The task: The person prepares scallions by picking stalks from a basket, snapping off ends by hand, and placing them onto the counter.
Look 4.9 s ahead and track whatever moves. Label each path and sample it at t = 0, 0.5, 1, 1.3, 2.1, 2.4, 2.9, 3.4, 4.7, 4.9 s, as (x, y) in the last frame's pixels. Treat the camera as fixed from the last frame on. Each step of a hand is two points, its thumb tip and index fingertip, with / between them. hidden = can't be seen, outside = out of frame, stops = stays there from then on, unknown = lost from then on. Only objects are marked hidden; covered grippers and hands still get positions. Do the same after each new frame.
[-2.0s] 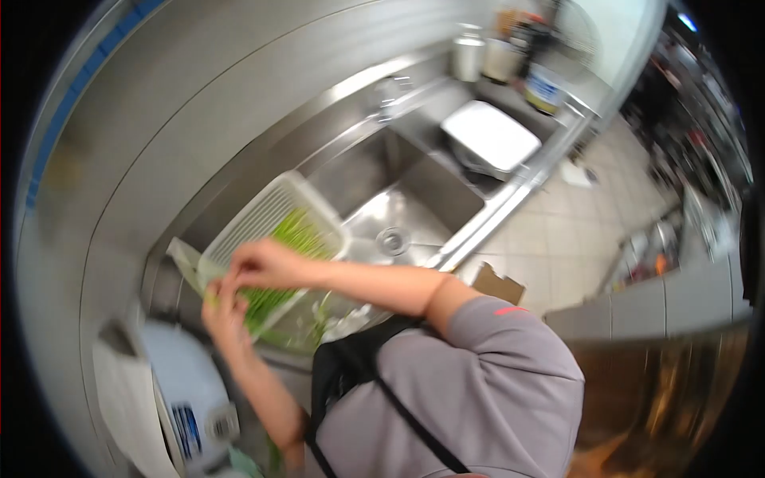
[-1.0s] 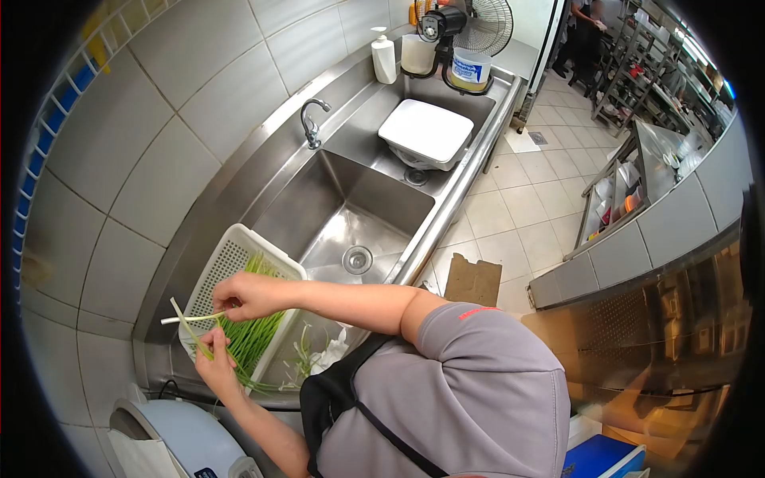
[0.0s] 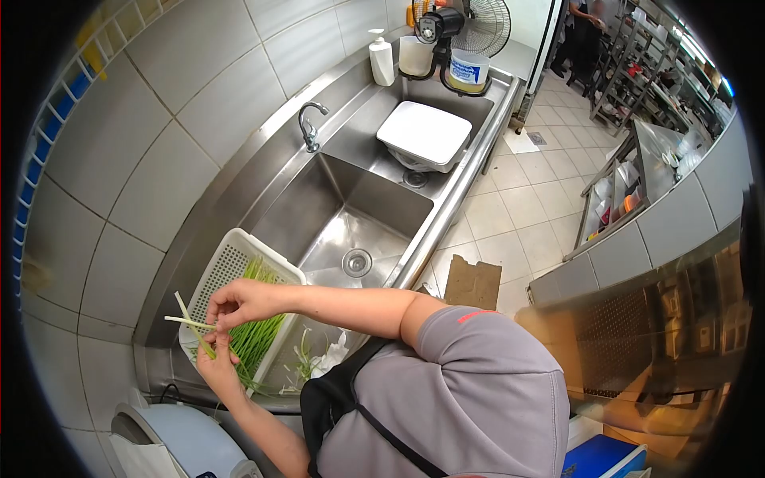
thin scallion stalk: (219, 331) (219, 341) (215, 347) (221, 343) (230, 366) (230, 369) (202, 350) (206, 339) (205, 364) (203, 366)
thick scallion stalk: (209, 350) (207, 357) (206, 365) (210, 366) (212, 391) (213, 394) (200, 367) (204, 358) (211, 381) (210, 384)
left hand: (221, 330)/(221, 332) (217, 338)/(219, 340) (218, 346)/(218, 348) (223, 350)/(223, 349) (228, 376)/(229, 378) (230, 380)/(232, 383) (205, 358)/(211, 353) (203, 342)/(208, 340) (204, 365)/(212, 362) (203, 370)/(213, 364)
right hand: (220, 330)/(220, 326) (218, 299)/(221, 294) (225, 254)/(227, 249) (235, 335)/(231, 329) (247, 336)/(245, 326) (240, 336)/(239, 330) (207, 302)/(209, 319) (226, 322)/(221, 317) (221, 359)/(220, 355) (205, 345)/(206, 347)

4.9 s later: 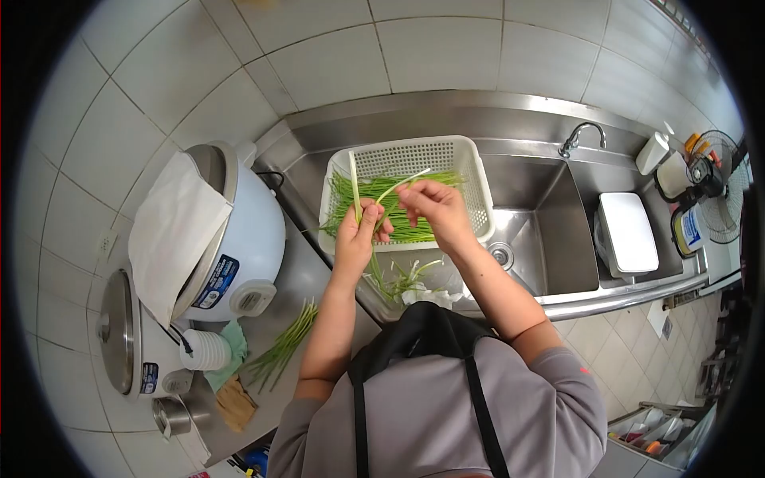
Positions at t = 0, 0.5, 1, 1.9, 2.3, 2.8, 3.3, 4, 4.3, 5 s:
thin scallion stalk: (377, 203) (376, 211) (249, 314) (285, 336) hidden hidden hidden hidden hidden hidden
thick scallion stalk: (360, 220) (354, 233) (183, 423) (270, 360) (274, 357) (315, 303) (370, 251) (407, 239) (408, 239) (388, 244)
left hand: (372, 205)/(381, 210) (369, 220)/(381, 229) (178, 406)/(182, 395) (280, 345)/(268, 334) (293, 346)/(265, 332) (329, 292)/(322, 285) (370, 245)/(370, 242) (398, 228)/(400, 227) (400, 230)/(403, 229) (385, 233)/(387, 232)
right hand: (405, 193)/(401, 195) (419, 172)/(411, 167) (266, 287)/(257, 283) (314, 316)/(297, 313) (315, 322)/(302, 318) (321, 263)/(323, 264) (381, 236)/(380, 234) (417, 229)/(424, 225) (416, 231)/(418, 229) (409, 231)/(414, 223)

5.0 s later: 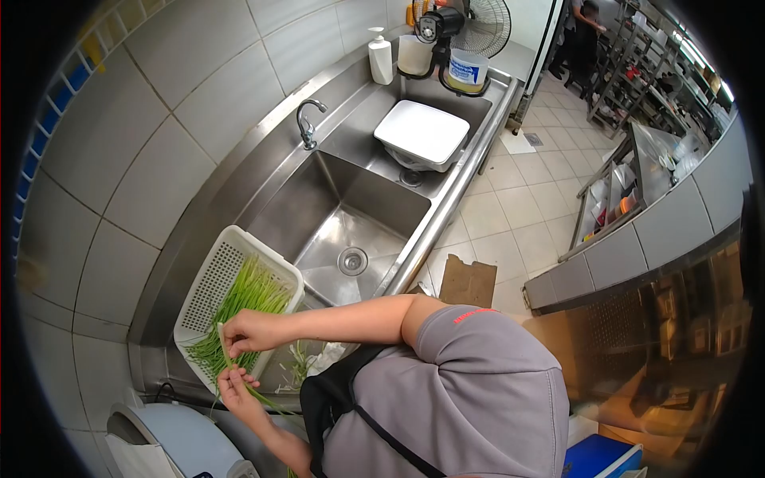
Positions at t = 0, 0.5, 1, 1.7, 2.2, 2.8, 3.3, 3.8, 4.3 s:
thick scallion stalk: (239, 376) (238, 378) (227, 401) (242, 374) (227, 382) (230, 359) (228, 371) (230, 382) (235, 398)
scallion outer leaf strip: hidden hidden hidden hidden (233, 335) (248, 317) (260, 331) (269, 352) hidden
left hand: (231, 370)/(234, 367) (233, 374)/(235, 370) (217, 390)/(218, 384) (232, 372)/(234, 370) (227, 383)/(229, 379) (225, 352)/(231, 352) (227, 366)/(227, 367) (225, 377)/(232, 375) (222, 391)/(231, 386)
right hand: (236, 357)/(232, 349) (232, 356)/(228, 350) (229, 319)/(232, 319) (237, 363)/(235, 357) (242, 315)/(242, 312) (228, 319)/(229, 317) (239, 340)/(237, 338) (230, 337)/(235, 340) (228, 364)/(223, 359)

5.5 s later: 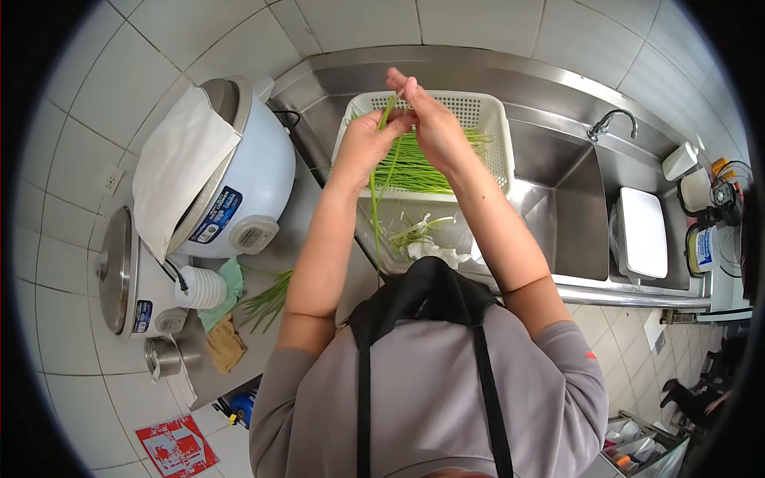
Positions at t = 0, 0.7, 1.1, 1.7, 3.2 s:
thick scallion stalk: (374, 146) (331, 138) (312, 140) (283, 167) (275, 285)
left hand: (410, 116)/(413, 117) (292, 67)/(309, 68) (246, 84)/(265, 83) (202, 131)/(221, 124) (300, 266)/(290, 254)
right hand: (414, 80)/(390, 78) (390, 187)/(386, 193) (402, 177)/(396, 181) (426, 220)/(420, 214) (414, 216)/(413, 212)

